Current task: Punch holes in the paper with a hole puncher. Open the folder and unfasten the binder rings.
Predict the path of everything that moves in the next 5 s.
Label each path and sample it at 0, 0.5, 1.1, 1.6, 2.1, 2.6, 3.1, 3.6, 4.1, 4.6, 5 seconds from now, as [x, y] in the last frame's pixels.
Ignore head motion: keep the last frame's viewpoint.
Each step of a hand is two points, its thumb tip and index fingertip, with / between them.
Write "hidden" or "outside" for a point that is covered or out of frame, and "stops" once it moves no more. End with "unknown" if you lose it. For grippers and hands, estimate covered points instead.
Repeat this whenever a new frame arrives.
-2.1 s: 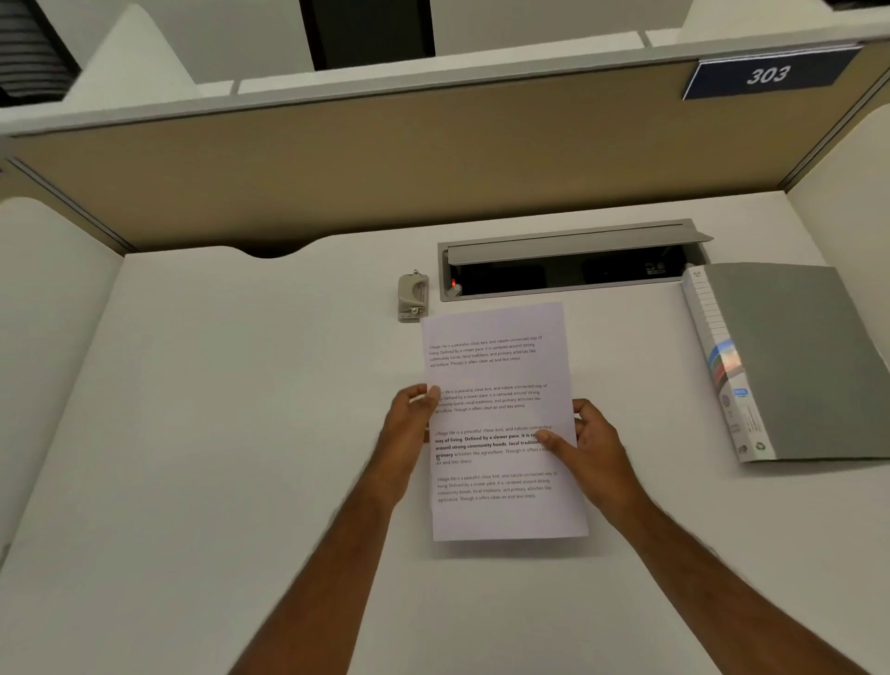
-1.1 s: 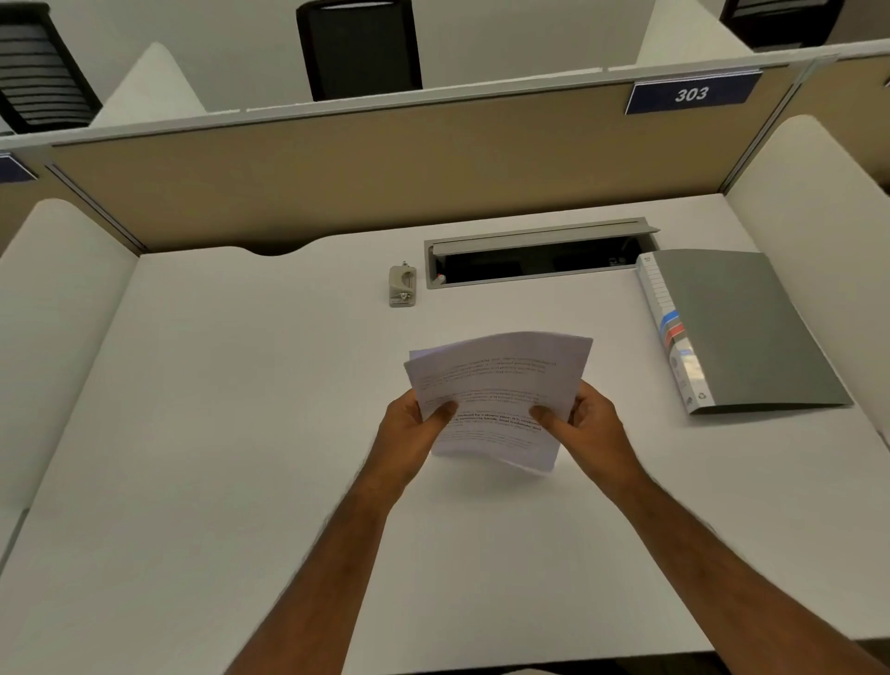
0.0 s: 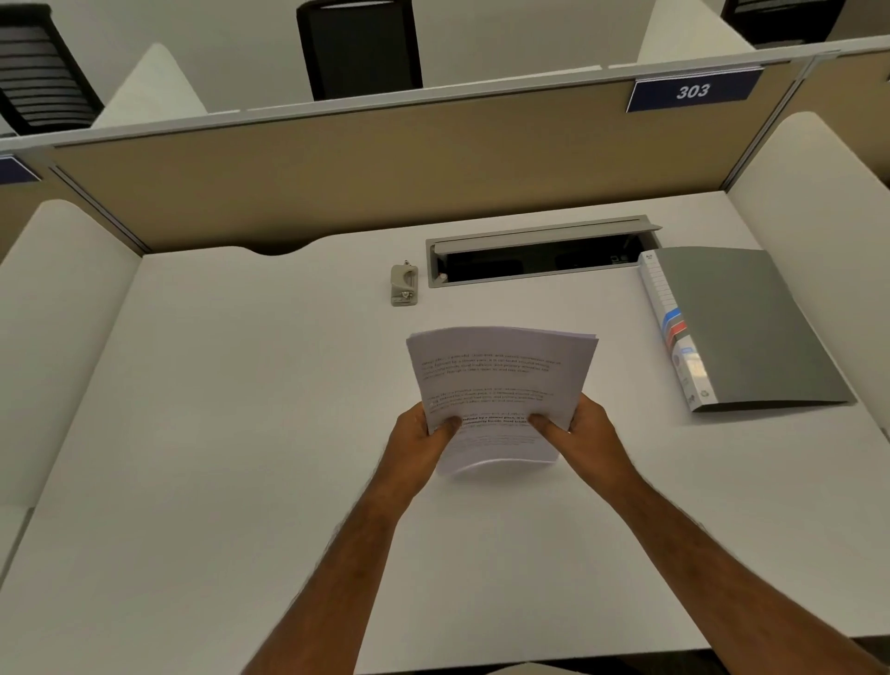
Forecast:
stack of printed white paper: [499, 402] [452, 415] [369, 438] [301, 436] [260, 436] [258, 439] stops
gray ring binder folder: [738, 327] [738, 327] [738, 327] [738, 327] [738, 327] [738, 327] [738, 327] [738, 327] [738, 327] [738, 327] [716, 330]
left hand: [456, 415]/[459, 393] [410, 424]/[408, 407] [329, 439]/[324, 428] [260, 441]/[255, 430] [223, 440]/[219, 428] [214, 440]/[194, 430] [279, 446]/[254, 420] [370, 440]/[345, 406] [481, 446]/[456, 405] [549, 449]/[528, 404] [566, 449]/[544, 406]
right hand: [530, 415]/[535, 392] [479, 426]/[488, 399] [399, 438]/[410, 420] [336, 446]/[343, 420] [301, 461]/[307, 424] [296, 463]/[301, 432] [350, 456]/[357, 414] [438, 454]/[462, 408] [557, 462]/[572, 422] [654, 447]/[676, 436] [720, 402]/[718, 417]

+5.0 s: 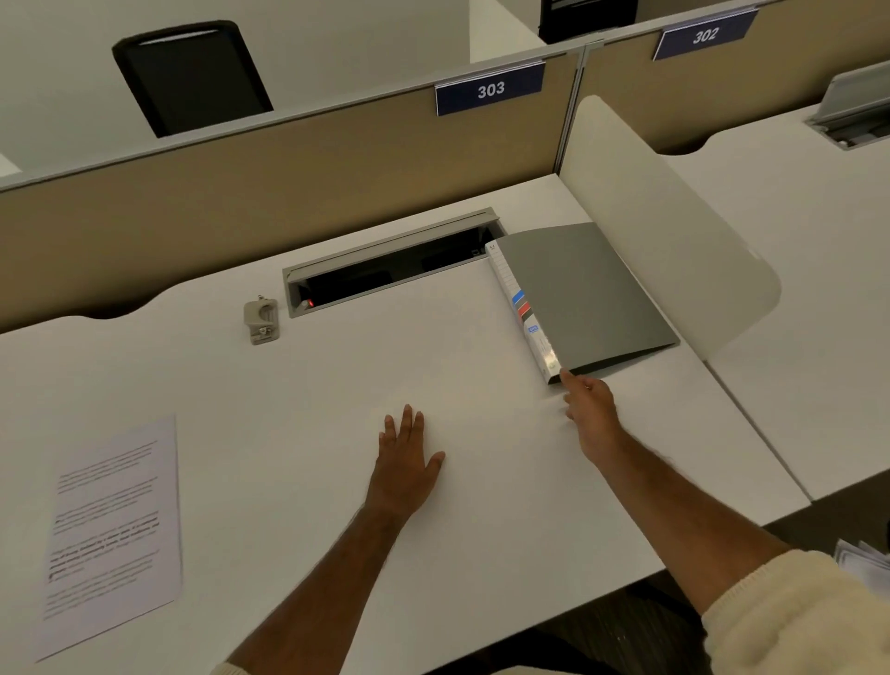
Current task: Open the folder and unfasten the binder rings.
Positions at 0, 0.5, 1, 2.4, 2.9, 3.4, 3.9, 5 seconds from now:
gray ring binder folder: [577, 299] [576, 300] [567, 315] [419, 397] [356, 431] [349, 443] [354, 449] [370, 447]
left hand: [438, 449]/[414, 412] [436, 445]/[413, 412] [421, 449]/[398, 414] [271, 436]/[269, 418] [192, 430]/[204, 412] [152, 479]/[164, 451] [154, 504]/[164, 477] [313, 452]/[308, 441]
right hand: [562, 371]/[565, 385] [560, 359]/[561, 356] [516, 388]/[519, 380] [360, 513]/[361, 505] [335, 540]/[331, 535] [338, 541]/[359, 511] [376, 480]/[361, 460] [404, 473]/[385, 458]

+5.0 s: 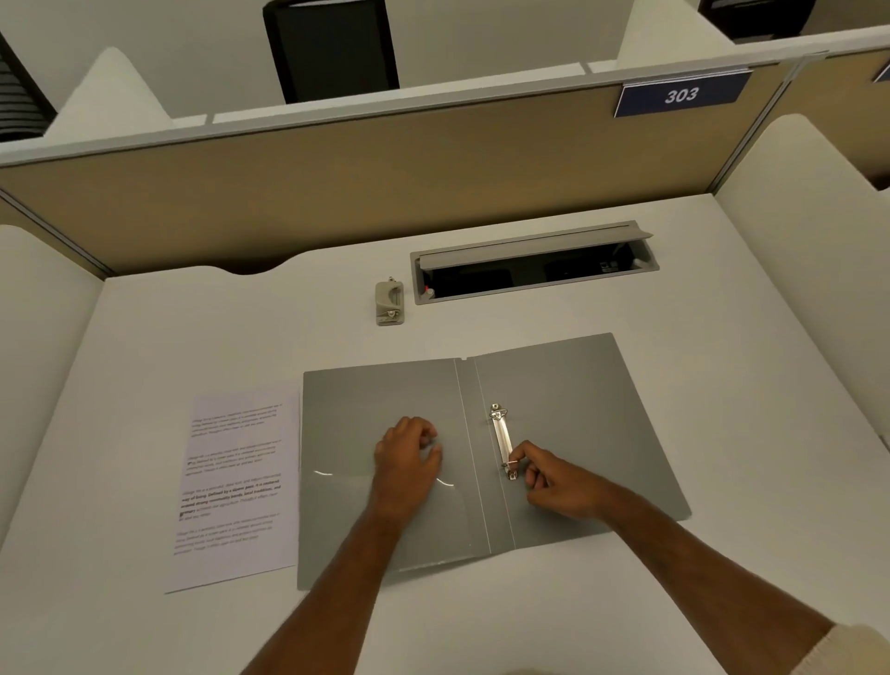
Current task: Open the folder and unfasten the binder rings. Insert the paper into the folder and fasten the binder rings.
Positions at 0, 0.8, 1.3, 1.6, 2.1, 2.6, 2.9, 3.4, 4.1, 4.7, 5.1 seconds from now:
left hand: [440, 450]/[439, 439] [499, 430]/[497, 411] [498, 430]/[494, 420] [498, 430]/[494, 421] [483, 434]/[483, 417] [426, 455]/[422, 430] [350, 482]/[332, 446] [233, 527]/[187, 524] [223, 539]/[164, 548] [228, 531]/[197, 546] [218, 531]/[199, 527]
right hand: [532, 492]/[513, 472] [531, 495]/[516, 476] [538, 491]/[523, 478] [537, 491]/[522, 479] [528, 492]/[512, 455] [490, 489]/[500, 439] [448, 492]/[469, 447] [415, 514]/[438, 446] [414, 520]/[429, 458] stops

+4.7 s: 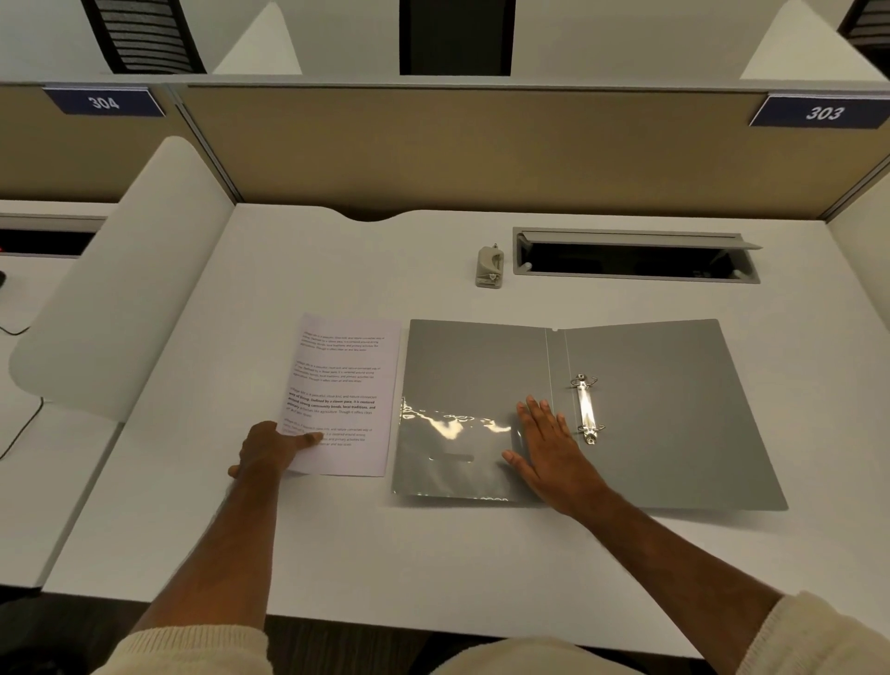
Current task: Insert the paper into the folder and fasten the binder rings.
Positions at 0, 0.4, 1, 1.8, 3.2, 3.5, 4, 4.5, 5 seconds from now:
stack of printed white paper: [338, 395] [345, 384] [403, 299] [621, 356] [659, 398] [660, 399] [661, 400] [665, 400] [655, 395]
left hand: [323, 436]/[290, 444] [327, 427]/[308, 422] [393, 347]/[372, 337] [613, 410]/[590, 387] [600, 424]/[596, 409] [599, 426]/[596, 410] [600, 429]/[600, 411] [585, 404]/[584, 391] [590, 374]/[589, 379]
right hand: [505, 451]/[522, 404] [510, 452]/[523, 405] [546, 436]/[553, 396] [681, 372]/[661, 363] [697, 405]/[703, 387] stops

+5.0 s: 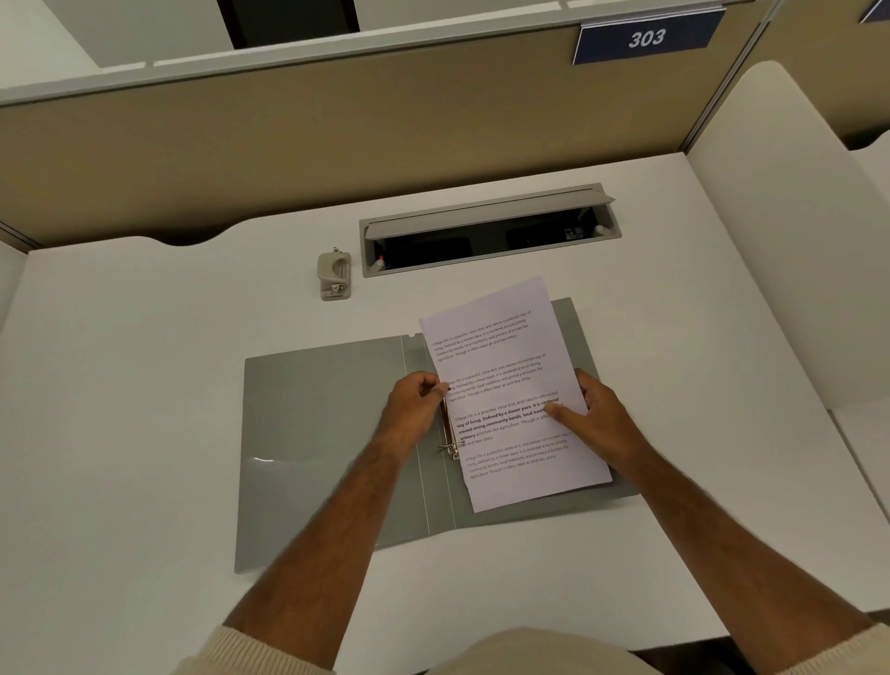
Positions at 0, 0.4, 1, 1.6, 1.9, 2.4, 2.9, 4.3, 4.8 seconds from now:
left hand: [444, 385]/[444, 389] [448, 384]/[445, 391] [443, 380]/[446, 381] [452, 449]/[426, 384] [445, 450]/[424, 384] [447, 450]/[429, 382] [452, 449]/[435, 380] [473, 488]/[453, 418] [477, 489]/[457, 420]
right hand: [546, 401]/[553, 376] [546, 400]/[555, 375] [546, 412]/[555, 391] [517, 433]/[531, 384] [469, 451]/[467, 385] [465, 447]/[460, 385] [460, 446]/[455, 385] [526, 488]/[575, 440] [527, 487]/[571, 442]

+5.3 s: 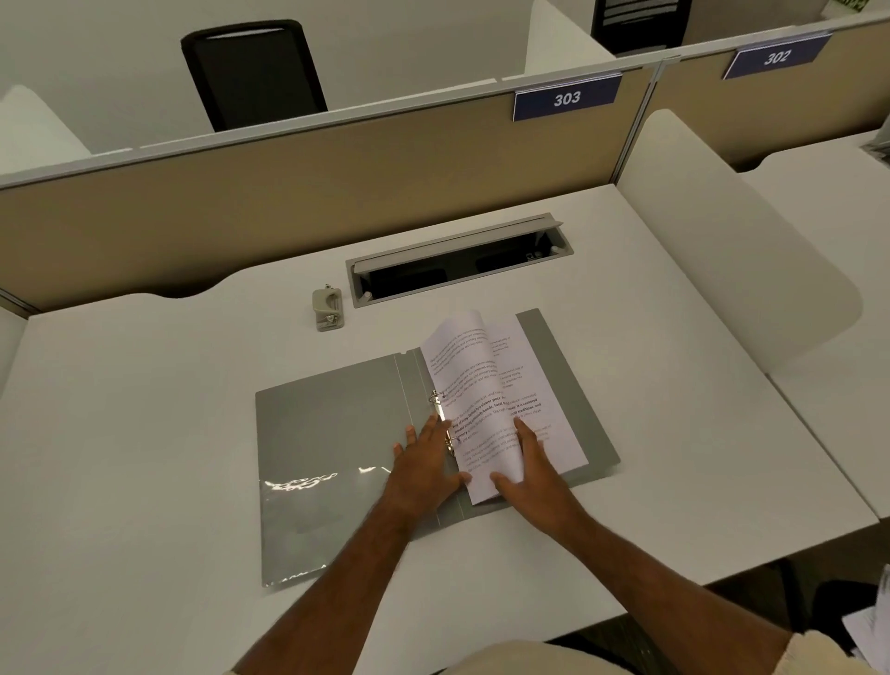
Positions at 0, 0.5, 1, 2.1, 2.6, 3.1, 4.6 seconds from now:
stack of printed white paper: [501, 401] [491, 401] [481, 407] [489, 409] [485, 406] [490, 405] [463, 406]
left hand: [473, 473]/[448, 417] [407, 436]/[401, 415] [360, 425]/[356, 418] [490, 487]/[483, 437] [488, 483]/[481, 436] [486, 484]/[481, 437] [457, 406]/[460, 409]
right hand: [488, 473]/[512, 417] [450, 475]/[466, 420] [412, 517]/[431, 440] [514, 467]/[552, 423] [513, 464]/[549, 418] [506, 432]/[531, 419] [461, 447]/[483, 399]

